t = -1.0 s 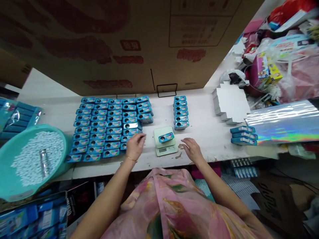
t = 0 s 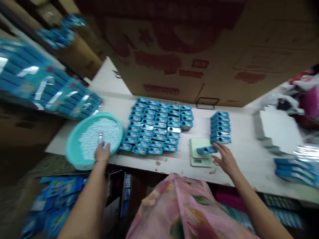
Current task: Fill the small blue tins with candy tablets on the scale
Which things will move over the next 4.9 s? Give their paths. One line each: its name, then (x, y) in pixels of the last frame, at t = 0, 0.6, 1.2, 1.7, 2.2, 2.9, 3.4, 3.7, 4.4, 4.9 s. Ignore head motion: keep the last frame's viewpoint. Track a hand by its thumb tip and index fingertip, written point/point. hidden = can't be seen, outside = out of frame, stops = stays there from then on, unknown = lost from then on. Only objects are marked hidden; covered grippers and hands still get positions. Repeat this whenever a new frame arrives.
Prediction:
small blue tin: (207, 150) (204, 149) (204, 149) (204, 149) (204, 149) (204, 149) (204, 149) (204, 149) (197, 136) (188, 129)
handful of white candy tablets: hidden hidden (93, 142) (172, 159) (187, 168) (190, 165) (183, 169) (184, 170) (180, 168) (183, 162)
left hand: (107, 144)/(104, 143) (110, 139)/(110, 141) (93, 138)/(96, 138) (173, 154)/(174, 155) (188, 160)/(191, 160) (188, 158)/(191, 158) (183, 163)/(186, 163) (184, 163)/(186, 163) (180, 160)/(182, 162) (185, 155)/(186, 156)
right hand: (212, 155)/(212, 144) (211, 166)/(210, 159) (202, 162)/(200, 155) (174, 166)/(171, 163) (192, 169)/(189, 168) (213, 150)/(210, 149) (216, 152)/(213, 150) (212, 149)/(210, 148) (200, 139)/(199, 133) (217, 141)/(215, 138)

